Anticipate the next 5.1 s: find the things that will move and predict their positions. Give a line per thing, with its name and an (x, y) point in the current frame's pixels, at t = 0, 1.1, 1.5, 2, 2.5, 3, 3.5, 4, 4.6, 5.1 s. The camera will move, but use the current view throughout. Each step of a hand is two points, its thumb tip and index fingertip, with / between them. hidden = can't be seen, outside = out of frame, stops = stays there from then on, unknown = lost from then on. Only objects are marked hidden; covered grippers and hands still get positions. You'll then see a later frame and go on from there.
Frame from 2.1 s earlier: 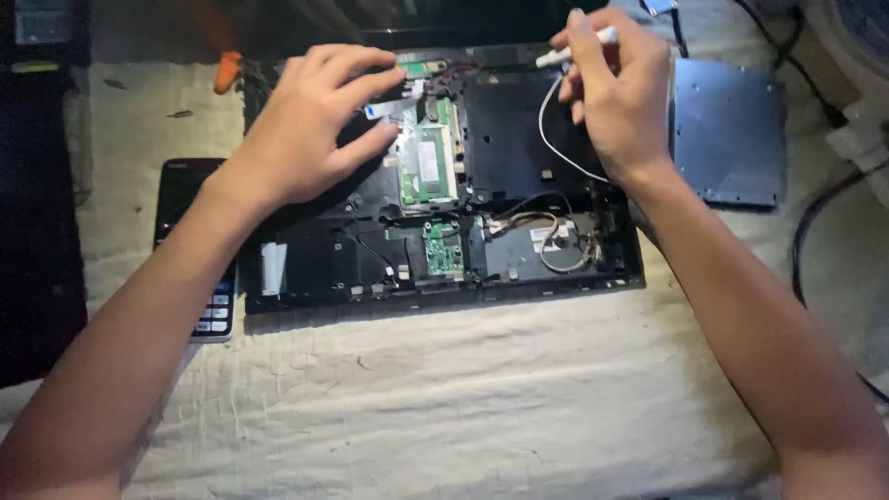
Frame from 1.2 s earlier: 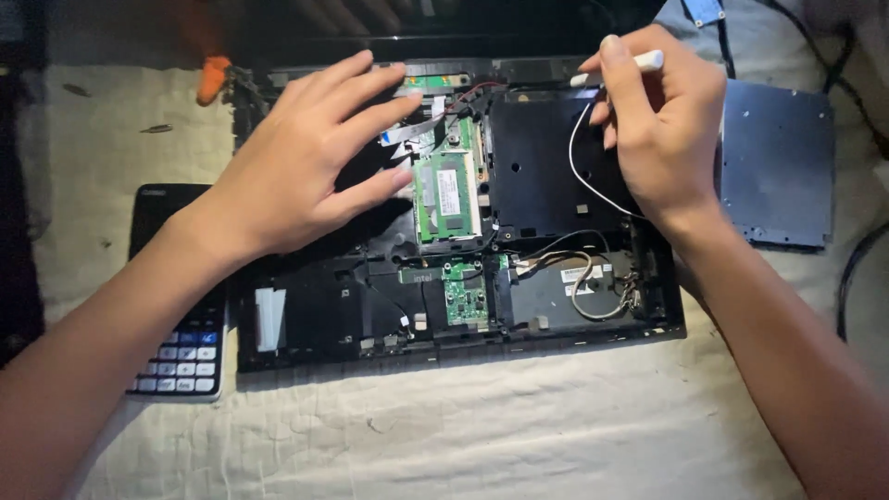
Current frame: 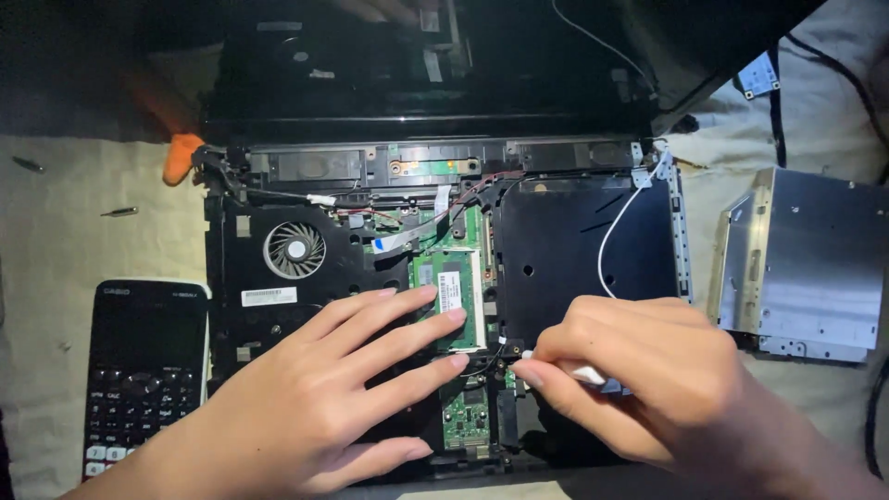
white precision screwdriver: (569, 369) hidden hidden (556, 363) (524, 345) (555, 318) (538, 333) (539, 335) (545, 312) (545, 317)
left hand: (433, 451)/(460, 364) (431, 447)/(459, 361) (432, 443)/(463, 360) (429, 409)/(446, 325) (422, 398)/(439, 317) (425, 397)/(442, 310) (402, 435)/(453, 314) (457, 349)/(433, 281) (458, 363)/(441, 304) (457, 358)/(447, 299)
right hand: (521, 367)/(546, 370) (510, 374)/(526, 343) (534, 368)/(512, 338) (525, 374)/(510, 325) (491, 349)/(491, 341) (531, 315)/(529, 322) (507, 336)/(507, 337) (511, 341)/(512, 343) (517, 307)/(518, 312) (514, 321)/(504, 312)

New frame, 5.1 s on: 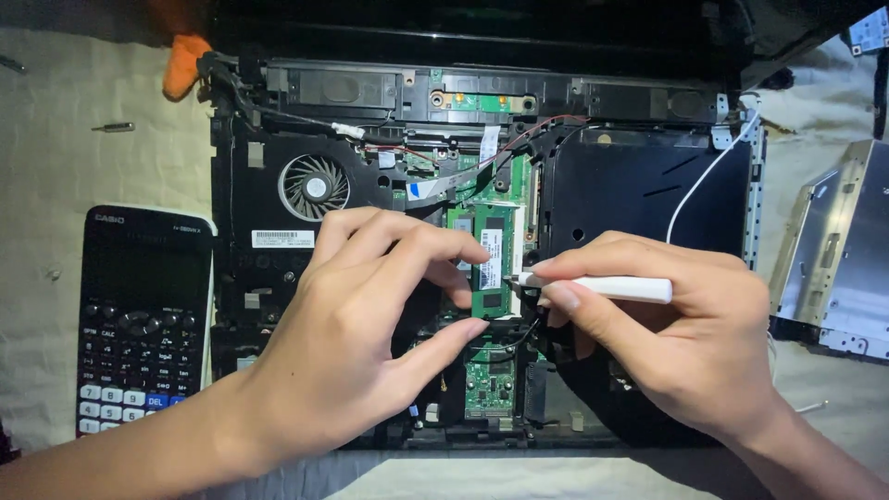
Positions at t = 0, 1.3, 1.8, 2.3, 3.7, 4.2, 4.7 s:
white precision screwdriver: (592, 286) (580, 296) (588, 289) (587, 297) (570, 300) (572, 300) (588, 289)
green RAM stick with white label: (490, 261) (473, 266) (488, 256) (481, 257) (466, 273) (369, 221) (385, 249)
left hand: (485, 324)/(482, 256) (486, 315)/(486, 262) (486, 321)/(485, 254) (483, 319)/(476, 227) (501, 346)/(478, 231) (417, 263)/(417, 202) (432, 280)/(454, 232)
right hand: (555, 288)/(543, 277) (548, 309)/(523, 286) (557, 295)/(535, 281) (544, 289)/(540, 276) (537, 313)/(522, 281) (540, 306)/(545, 296) (553, 302)/(550, 287)

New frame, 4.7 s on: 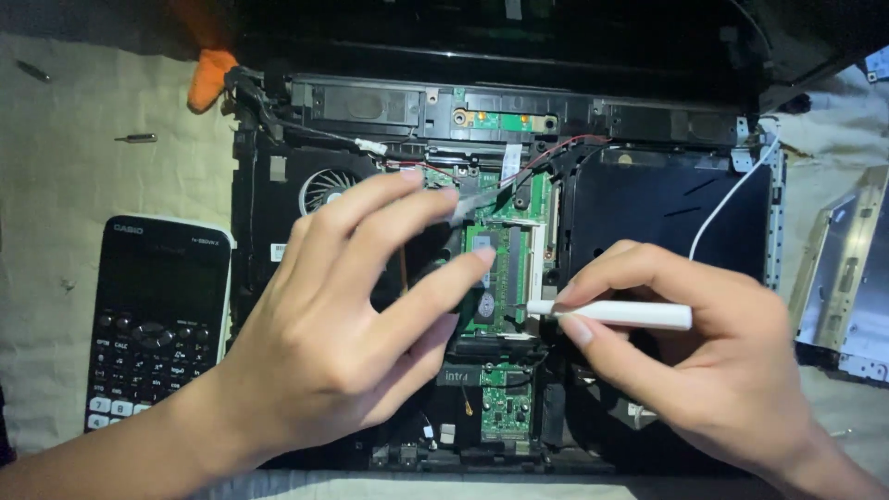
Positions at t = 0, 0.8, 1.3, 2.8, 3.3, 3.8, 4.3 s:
white precision screwdriver: (606, 312) (581, 209) (568, 218) (564, 312) (556, 319) (555, 322) (556, 326)
left hand: (447, 300)/(472, 252) (457, 296)/(461, 212) (453, 296)/(462, 210) (449, 297)/(457, 214) stops
right hand: (569, 325)/(566, 309) (530, 210)/(531, 200) (522, 220)/(524, 209) (508, 320)/(514, 320) (499, 324)/(511, 330) (499, 327)/(511, 332) (500, 329)/(516, 335)

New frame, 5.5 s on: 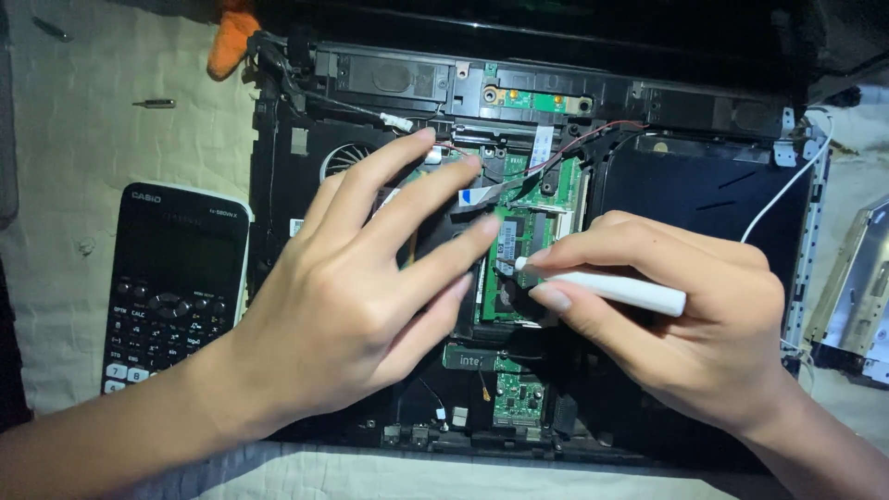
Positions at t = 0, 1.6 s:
left hand: (468, 273)/(486, 222) (501, 343)/(462, 277)
right hand: (541, 286)/(541, 265) (552, 266)/(548, 252)

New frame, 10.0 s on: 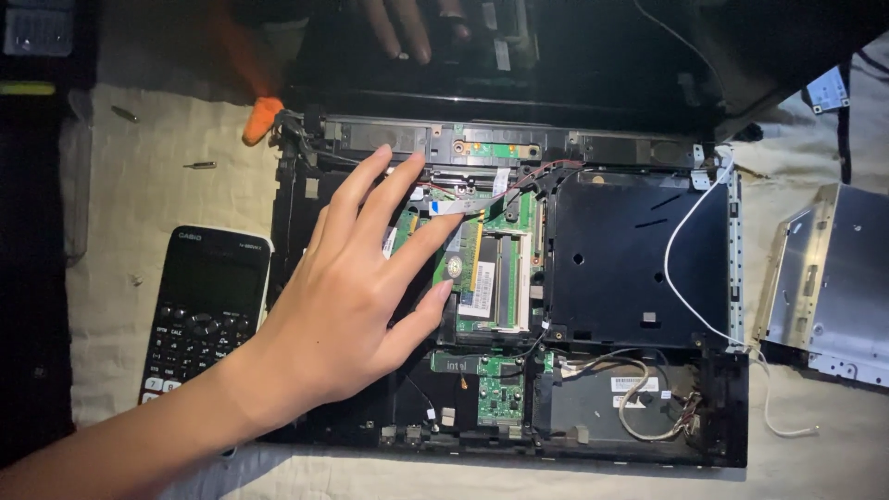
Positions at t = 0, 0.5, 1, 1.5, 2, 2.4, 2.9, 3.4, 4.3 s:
white precision screwdriver: hidden hidden hidden (604, 239) (585, 243) (579, 245) (578, 246) (578, 239) (577, 232)
left hand: (447, 283)/(455, 220) (450, 284)/(458, 221) (450, 284)/(455, 220) (462, 286)/(453, 225) stops

